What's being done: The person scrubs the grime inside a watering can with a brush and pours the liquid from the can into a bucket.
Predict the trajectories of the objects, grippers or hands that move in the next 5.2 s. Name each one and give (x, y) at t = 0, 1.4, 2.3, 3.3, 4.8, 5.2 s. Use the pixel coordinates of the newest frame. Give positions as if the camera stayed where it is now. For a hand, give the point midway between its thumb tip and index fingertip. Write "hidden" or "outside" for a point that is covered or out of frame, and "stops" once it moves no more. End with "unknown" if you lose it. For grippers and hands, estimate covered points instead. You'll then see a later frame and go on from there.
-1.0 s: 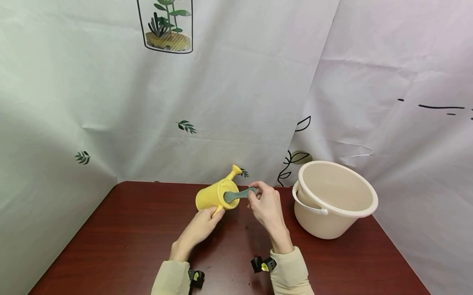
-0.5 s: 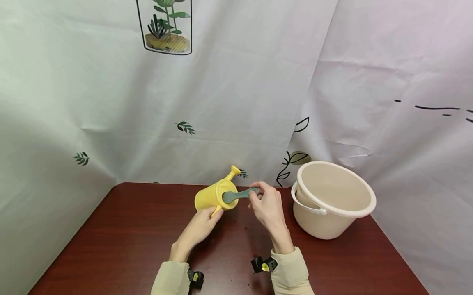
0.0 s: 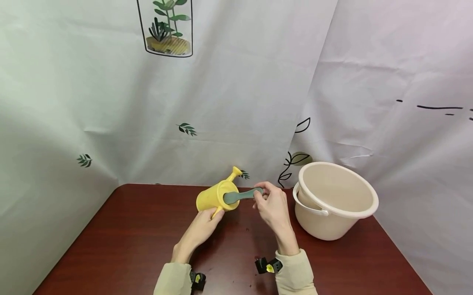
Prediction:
yellow watering can: (217, 197) (216, 196) (215, 195) (214, 195) (207, 196) (205, 196)
green scrub brush: (242, 196) (244, 194) (246, 194) (257, 187) (259, 191) (254, 194)
left hand: (215, 220) (215, 218) (212, 217) (208, 214) (198, 213) (195, 213)
right hand: (252, 191) (258, 189) (262, 190) (273, 185) (265, 190) (257, 194)

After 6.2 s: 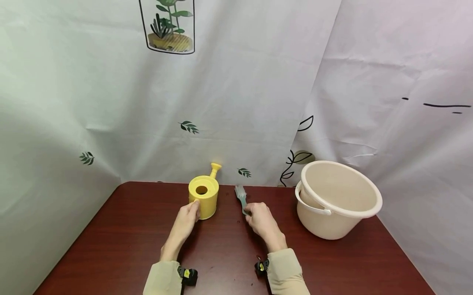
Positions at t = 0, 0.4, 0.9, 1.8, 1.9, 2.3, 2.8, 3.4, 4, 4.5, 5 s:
yellow watering can: (204, 196) (203, 197) (202, 196) (205, 197) (206, 196) (208, 195) (206, 191) (206, 187) (215, 184) (220, 177) (230, 173)
left hand: (192, 211) (192, 212) (190, 211) (192, 210) (193, 210) (195, 209) (192, 206) (191, 203) (201, 200) (207, 194) (217, 190)
right hand: (242, 217) (242, 223) (245, 216) (312, 180) (325, 179) (370, 179) (381, 187) (379, 193) (375, 195) stops

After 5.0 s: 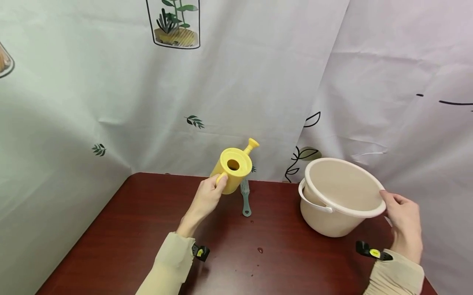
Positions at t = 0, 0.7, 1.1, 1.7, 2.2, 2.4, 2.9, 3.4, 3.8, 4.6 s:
yellow watering can: (233, 169) (249, 166) (258, 163) (272, 159) (289, 152) (294, 150) (306, 148) (321, 148) (326, 147) (333, 150)
left hand: (220, 185) (237, 183) (247, 181) (264, 178) (285, 171) (291, 170) (304, 169) (320, 172) (321, 170) (324, 171)

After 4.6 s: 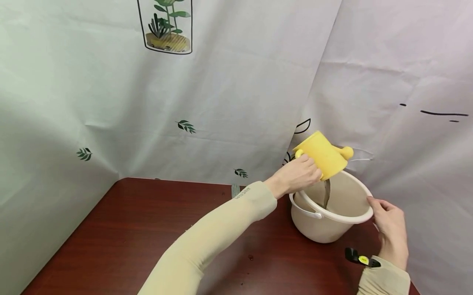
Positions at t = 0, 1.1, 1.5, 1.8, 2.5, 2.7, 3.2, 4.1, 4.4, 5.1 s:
yellow watering can: (322, 156) (343, 165) (351, 166) (352, 166) (352, 165) (352, 164) (348, 164) (348, 164) (346, 165) (340, 163)

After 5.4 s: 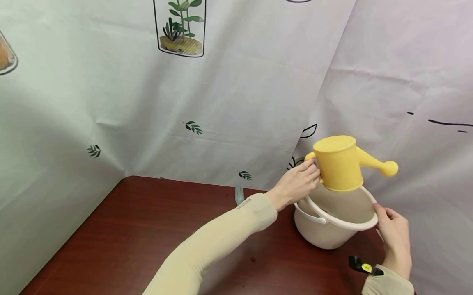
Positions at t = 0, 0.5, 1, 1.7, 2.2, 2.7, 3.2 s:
yellow watering can: (338, 163) (331, 161) (315, 163) (284, 169) (241, 174) (208, 183) hidden
left hand: (315, 176) (317, 185) (315, 193) (284, 198) (241, 197) (206, 202) unknown

